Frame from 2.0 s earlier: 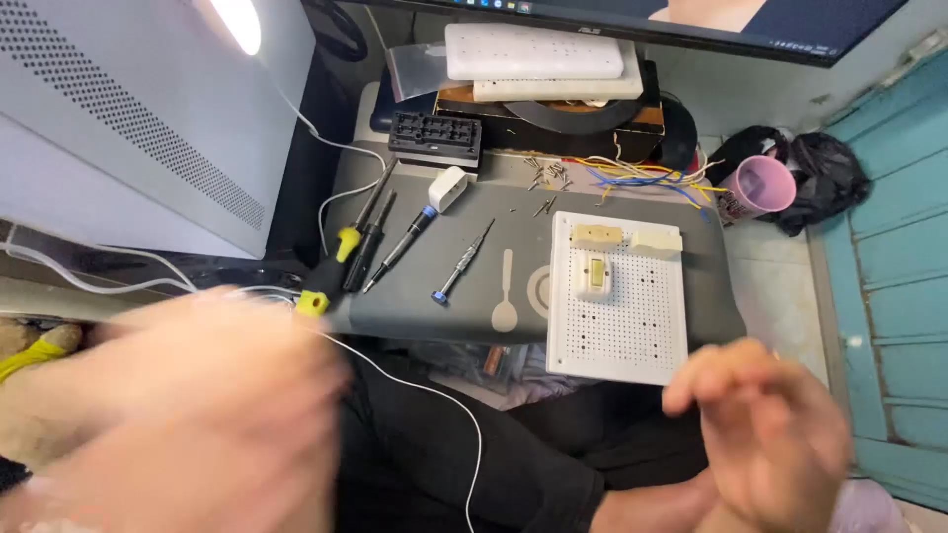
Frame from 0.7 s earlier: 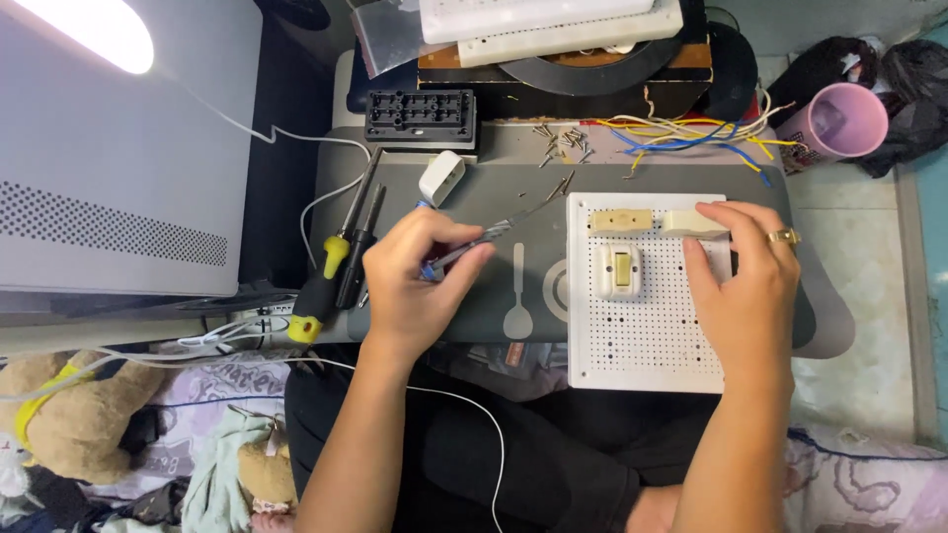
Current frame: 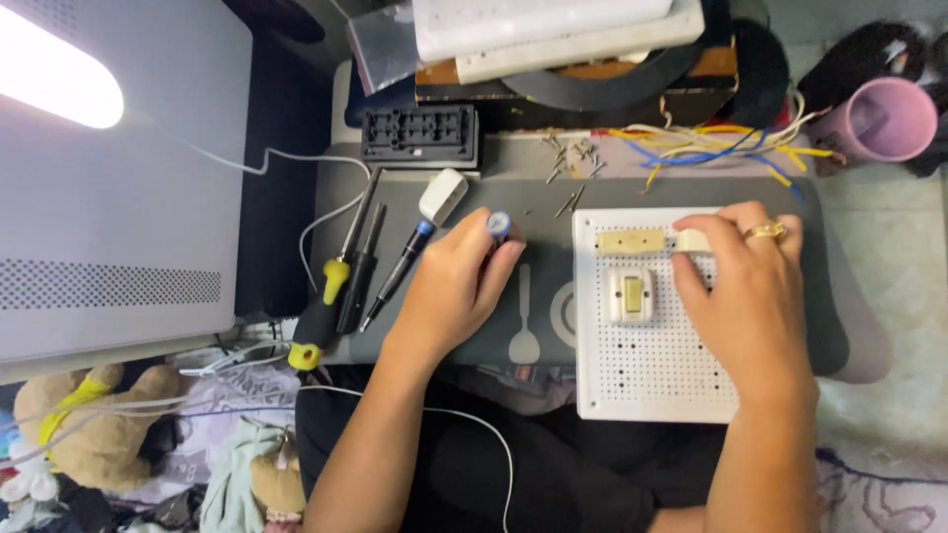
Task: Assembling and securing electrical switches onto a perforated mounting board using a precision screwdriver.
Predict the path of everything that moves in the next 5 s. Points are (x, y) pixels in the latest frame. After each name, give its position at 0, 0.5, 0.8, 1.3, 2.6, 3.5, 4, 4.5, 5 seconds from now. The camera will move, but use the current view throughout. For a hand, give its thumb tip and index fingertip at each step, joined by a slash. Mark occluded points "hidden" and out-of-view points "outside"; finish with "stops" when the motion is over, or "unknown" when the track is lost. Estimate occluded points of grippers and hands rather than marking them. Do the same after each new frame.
silver precision screwdriver with blue cap: (496, 232) (476, 217) (489, 214) (481, 239) (525, 257) stops
white perforated mounting board: (656, 314) (619, 328) (608, 330) (606, 329) (581, 321) (595, 325) stops
white switch with green rocker: (443, 195) (443, 195) (443, 195) (443, 195) (475, 235) (592, 292) (518, 232) (597, 315) (621, 319)
left hand: (510, 244)/(509, 250) (490, 231)/(500, 229) (511, 242)/(498, 236) (491, 256)/(474, 234) (502, 241)/(478, 212) (580, 312)/(591, 265) (520, 261)/(515, 218) (585, 328)/(609, 287) (643, 354)/(624, 286)
right hand: (682, 254)/(680, 232) (656, 271)/(665, 248) (643, 276)/(653, 251) (634, 271)/(650, 243) (624, 270)/(640, 248) (597, 312)/(612, 257) (635, 281)/(656, 236) (691, 250)/(672, 239) (670, 271)/(661, 246)

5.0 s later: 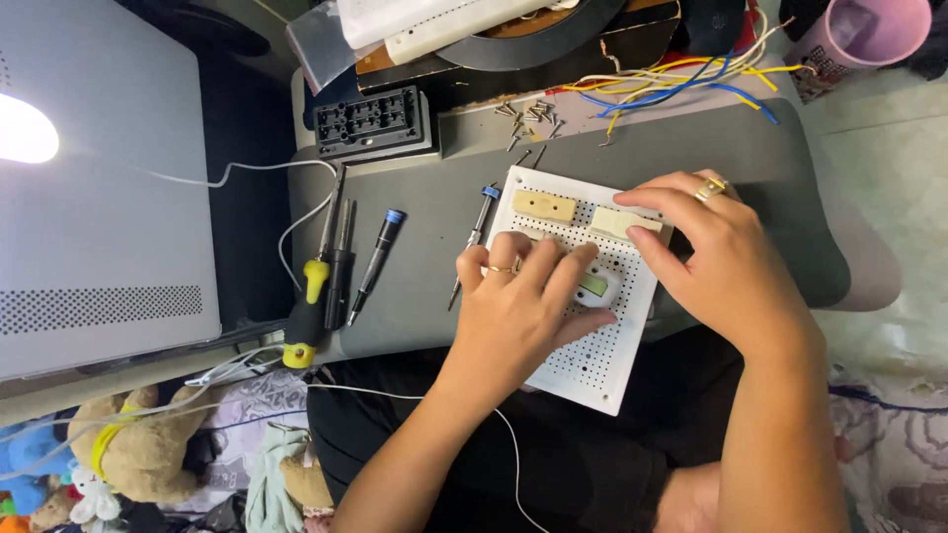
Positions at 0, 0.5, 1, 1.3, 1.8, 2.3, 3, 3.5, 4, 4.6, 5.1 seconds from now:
silver precision screwdriver with blue cap: (474, 241) (474, 241) (479, 236) (468, 237) (486, 114) (495, 111) (454, 184) (452, 231) (428, 215) (443, 213) (457, 218)
long thin screw: (523, 157) (523, 157) (523, 157) (523, 157) (523, 157) (523, 157) (558, 182) (581, 136) (581, 136) hidden hidden
left hand: (618, 317)/(584, 250) (583, 296)/(603, 245) (475, 241)/(461, 233) (462, 243)/(443, 243) (505, 126)/(500, 103) (512, 125)/(511, 104) (497, 181)/(483, 159) (481, 215)/(468, 194) (453, 208)/(440, 189) (453, 213)/(446, 196) (461, 230)/(461, 214)
right hand: (634, 227)/(621, 203) (609, 313)/(641, 257) (604, 295)/(616, 254) (604, 309)/(617, 256) (639, 274)/(657, 264) (651, 254)/(656, 255) (540, 209)/(562, 158) (679, 135)/(666, 120) (583, 162)/(601, 127) (593, 139)/(616, 154) (615, 142)/(618, 148)

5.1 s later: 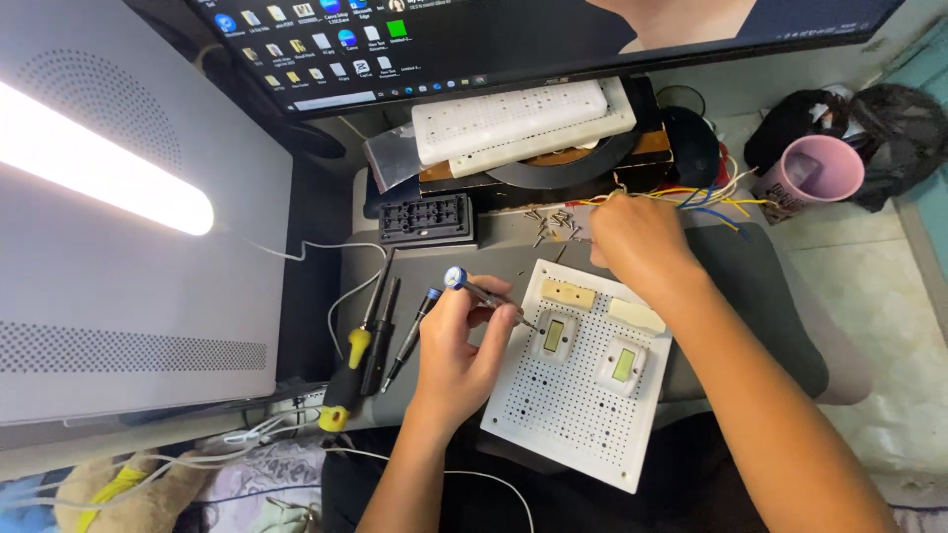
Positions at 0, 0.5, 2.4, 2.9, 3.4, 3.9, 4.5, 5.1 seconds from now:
silver precision screwdriver with blue cap: (489, 298) (491, 288) (498, 334) (502, 331) (496, 328) (514, 316) (504, 322) (545, 308)
left hand: (507, 307)/(505, 294) (493, 302)/(513, 295) (519, 322)/(515, 330) (527, 319)/(523, 325) (519, 318)/(516, 326) (519, 316)/(522, 311) (516, 318)/(518, 315) (550, 306)/(556, 299)
right hand: (617, 245)/(621, 250) (614, 283)/(618, 285) outside unknown

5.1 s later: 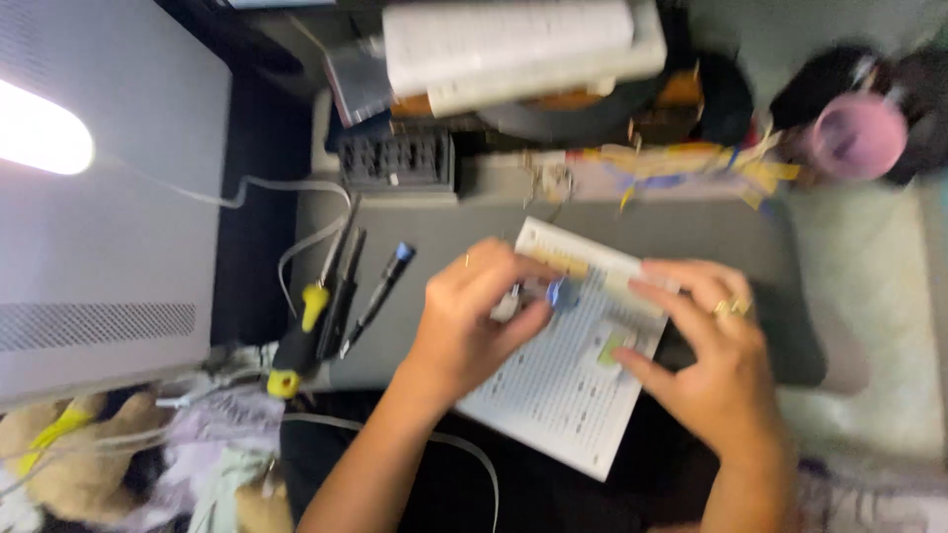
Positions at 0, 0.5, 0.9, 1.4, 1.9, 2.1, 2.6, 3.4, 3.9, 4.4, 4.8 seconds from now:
silver precision screwdriver with blue cap: (539, 293) (576, 322) (565, 313) (558, 299) (557, 290) (557, 293) (562, 302) (572, 318) (578, 327) (558, 301) (573, 300)
long thin screw: hidden hidden hidden hidden hidden hidden (584, 310) (591, 324) (596, 332) (596, 332) (607, 327)
left hand: (546, 289)/(554, 285) (587, 314)/(592, 310) (573, 288)/(581, 293) (569, 273)/(574, 282) (556, 263)/(572, 278) (555, 266)/(573, 279) (563, 274)/(582, 289) (572, 289)/(592, 305) (580, 305)/(597, 306) (583, 319)/(564, 260) (587, 323)/(548, 271)
right hand: (612, 348)/(636, 286) (587, 365)/(644, 306) (593, 345)/(631, 303) (590, 356)/(624, 315) (594, 363)/(627, 320) (593, 360)/(625, 319) (594, 362)/(624, 317) (602, 360)/(622, 319) (602, 353)/(622, 314) (597, 349)/(630, 303) (599, 360)/(634, 311)

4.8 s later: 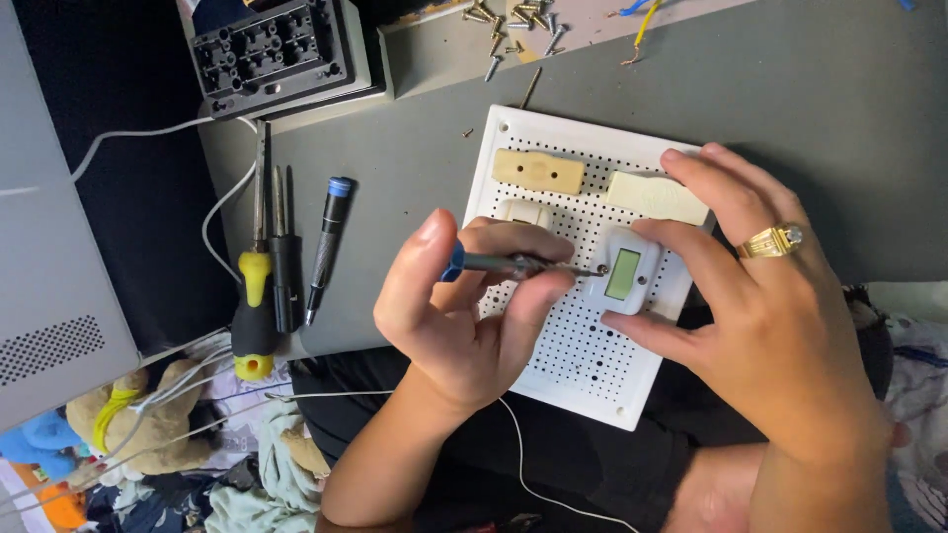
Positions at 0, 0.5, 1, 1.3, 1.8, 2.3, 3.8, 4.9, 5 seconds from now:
silver precision screwdriver with blue cap: (515, 265) (542, 280) (559, 289) (564, 293) (615, 315) (640, 322) (634, 304) (618, 314) (615, 314)
white switch with green rocker: (622, 271) (623, 271) (625, 272) (625, 273) (630, 267) (633, 256) (637, 254) (632, 258) (631, 261)
left hand: (556, 283)/(447, 237) (585, 296)/(499, 253) (588, 306)/(530, 276) (587, 310)/(544, 283) (651, 318)/(677, 323) (659, 293)/(717, 327) (668, 299)/(710, 305) (648, 311)/(687, 326) (635, 316)/(666, 315)
right hand: (601, 304)/(648, 230) (598, 301)/(643, 228) (592, 297)/(643, 229) (591, 300)/(644, 229) (659, 247)/(654, 235) (655, 255)/(652, 233) (649, 250)/(649, 236) (660, 249)/(658, 238) (647, 259)/(657, 236)

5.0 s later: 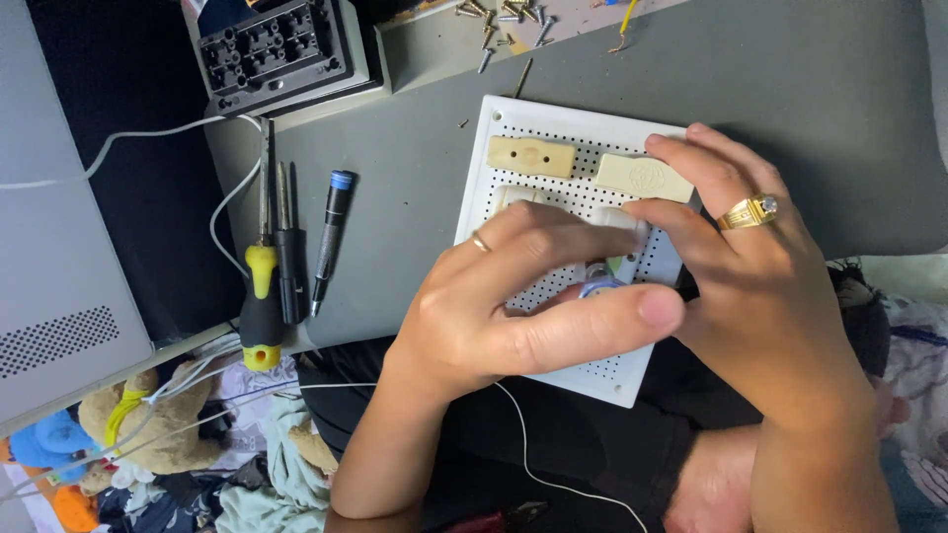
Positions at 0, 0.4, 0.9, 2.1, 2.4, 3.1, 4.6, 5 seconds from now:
silver precision screwdriver with blue cap: (598, 278) (593, 268) (601, 262) (603, 279) (613, 262) (583, 257) (384, 161) (354, 162)
white perforated mounting board: (575, 249) (575, 249) (575, 249) (575, 249) (575, 249) (575, 249) (595, 249) (597, 250)
white switch with green rocker: (618, 237) (620, 243) (621, 236) (630, 283) (631, 286) (617, 277) (612, 257) (614, 260)
left hand: (618, 280)/(644, 275) (635, 291)/(650, 270) (611, 275)/(651, 268) (571, 293)/(683, 304) (604, 301)/(675, 298) (588, 268)/(627, 275) (403, 230)/(431, 184) (375, 232)/(384, 167)
right hand: (633, 234)/(642, 212) (619, 254)/(642, 217) (616, 271)/(634, 215) (615, 297)/(636, 213) (616, 293)/(631, 205) (616, 305)/(636, 227) (599, 288)/(629, 216) (603, 280)/(626, 216)

